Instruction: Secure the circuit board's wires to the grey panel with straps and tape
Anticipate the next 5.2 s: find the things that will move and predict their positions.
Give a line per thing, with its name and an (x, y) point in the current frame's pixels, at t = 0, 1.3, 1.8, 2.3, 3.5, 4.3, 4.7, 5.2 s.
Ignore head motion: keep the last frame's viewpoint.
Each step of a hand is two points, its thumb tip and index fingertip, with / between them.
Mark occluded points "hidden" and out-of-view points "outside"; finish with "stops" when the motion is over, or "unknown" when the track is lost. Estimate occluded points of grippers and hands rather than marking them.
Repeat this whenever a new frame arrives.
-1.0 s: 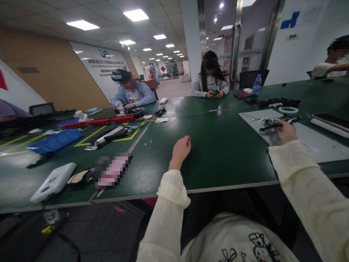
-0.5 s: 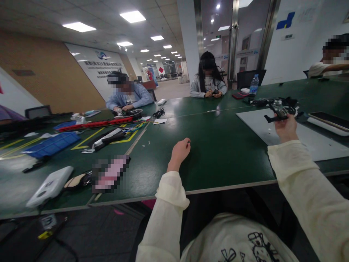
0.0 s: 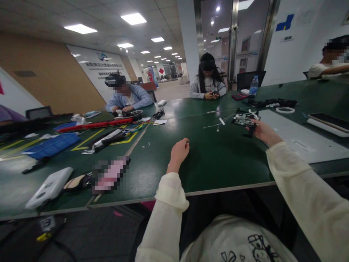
circuit board in black bracket with wires: hidden (213, 145) (214, 144) (214, 145) (214, 145) (214, 145) (213, 144) (211, 133)
grey panel: (300, 138) (300, 138) (300, 138) (300, 138) (300, 138) (281, 134) (273, 134) (256, 135)
long white tape strip: hidden (283, 135) (273, 131) (264, 120) (207, 144) (207, 143) (207, 143) (201, 137)
left hand: (187, 144)/(189, 142) (217, 137)/(215, 139) (216, 138)/(214, 140) (216, 138)/(214, 140) (215, 139)/(213, 140) (216, 138)/(211, 139) (216, 137)/(209, 139) (212, 128)/(204, 129)

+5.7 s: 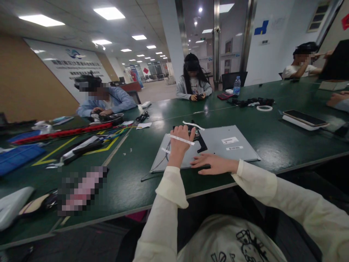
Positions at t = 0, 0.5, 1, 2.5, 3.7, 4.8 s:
circuit board in black bracket with wires: (194, 138) (200, 143) stops
grey panel: (210, 148) (205, 153) stops
long white tape strip: (182, 140) (192, 142) (193, 144) (193, 146) (187, 146) (189, 146)
short white tape strip: (166, 151) (174, 152) stops
left hand: (195, 129)/(188, 131) (202, 136)/(195, 137) (203, 139)/(197, 140) (200, 141)/(198, 141) (193, 136)/(192, 131) (193, 138)/(194, 132)
right hand: (200, 174)/(191, 169) (201, 180)/(190, 174) (201, 180)/(191, 175) (204, 137)/(205, 137) (201, 135)/(200, 135) (204, 137)/(205, 138)

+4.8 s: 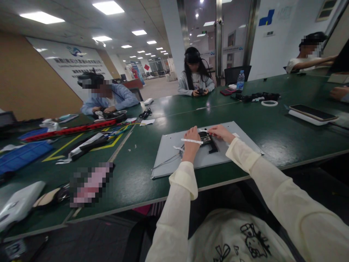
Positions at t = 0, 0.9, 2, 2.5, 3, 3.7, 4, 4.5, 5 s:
long white tape strip: (192, 141) (196, 136) (194, 138) (192, 137) (201, 124) (200, 129) (201, 129) (202, 129) (199, 119)
short white tape strip: (178, 148) (178, 148) (178, 148) (178, 148) (178, 148) (184, 150) (183, 150) (183, 148) (187, 132)
left hand: (197, 134)/(197, 127) (204, 134)/(203, 133) (199, 131)/(199, 127) (196, 131)/(197, 128) (174, 139)/(178, 136) (178, 148)/(179, 148) (178, 151)/(181, 148) (180, 148)/(181, 148) (184, 136)/(185, 138)
right hand: (207, 132)/(208, 134) (211, 133)/(211, 132) (201, 132)/(201, 135) (199, 138)/(202, 143) (206, 125)/(206, 130) (205, 130)/(203, 130) (206, 129)/(203, 127) (207, 129)/(204, 129) (206, 126)/(203, 120)

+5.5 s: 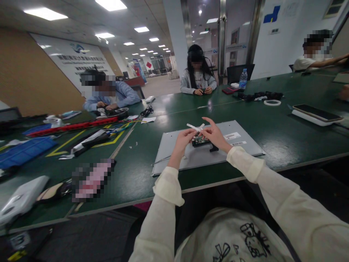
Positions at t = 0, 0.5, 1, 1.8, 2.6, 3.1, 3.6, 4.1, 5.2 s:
long white tape strip: (193, 127) (198, 133) (194, 134) (195, 133) (193, 132) (193, 132) (199, 133) (202, 135) (157, 124)
short white tape strip: (200, 128) (202, 131) (200, 128) (195, 133) (192, 132) (193, 132) (199, 133) (202, 135) (157, 124)
left hand: (197, 133)/(197, 133) (200, 137)/(202, 131) (202, 135)/(201, 130) (196, 133)/(196, 130) (195, 133)/(196, 132) (192, 131)/(194, 131) (200, 135)/(201, 130) (206, 142)/(203, 130) (159, 124)/(159, 124)
right hand: (201, 132)/(202, 119) (200, 134)/(198, 131) (201, 130)/(199, 127) (200, 134)/(201, 134) stops

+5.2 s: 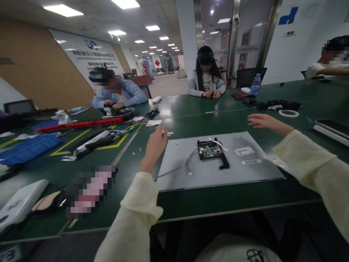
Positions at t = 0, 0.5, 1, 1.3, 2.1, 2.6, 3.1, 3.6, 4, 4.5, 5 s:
white tape roll: (288, 113) (277, 116) (266, 119) (259, 121) (214, 147) (222, 138) (219, 145) (216, 152) (217, 150) (219, 150) (216, 146)
long white tape strip: (165, 132) (147, 145) stops
short white tape strip: (165, 132) (147, 145) stops
left hand: (167, 133)/(167, 132) (137, 140)/(132, 147) (167, 138)/(165, 142) (193, 146)/(192, 149) (207, 146)/(205, 153) (199, 146)/(193, 142) (198, 147)/(193, 144) (211, 148)/(206, 160) (206, 148)/(206, 159) (210, 155)/(211, 160) (206, 146)/(206, 143)

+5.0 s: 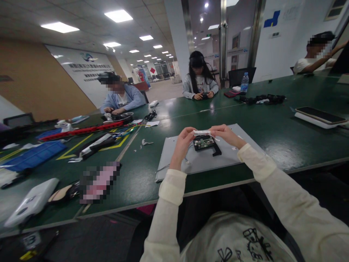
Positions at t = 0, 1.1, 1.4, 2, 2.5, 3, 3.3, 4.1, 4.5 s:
white tape roll: (203, 132) (210, 130) (209, 132) (209, 129) (214, 124) (213, 124) (213, 125) (210, 127) (209, 130)
left hand: (195, 133)/(195, 131) (191, 130)/(193, 130) (190, 130)/(193, 130) (185, 129)/(187, 128) (180, 129)/(185, 131) (176, 130)/(183, 134) (173, 131)/(180, 134) (205, 141)/(205, 140) (203, 141)/(204, 142)
right hand: (211, 133)/(208, 136) (207, 133)/(210, 134) (207, 134)/(208, 136) (209, 132)/(208, 133) (209, 132)/(208, 129) (209, 133)/(207, 131) (208, 134)/(208, 132) (207, 138)/(205, 136) (207, 139)/(203, 136)

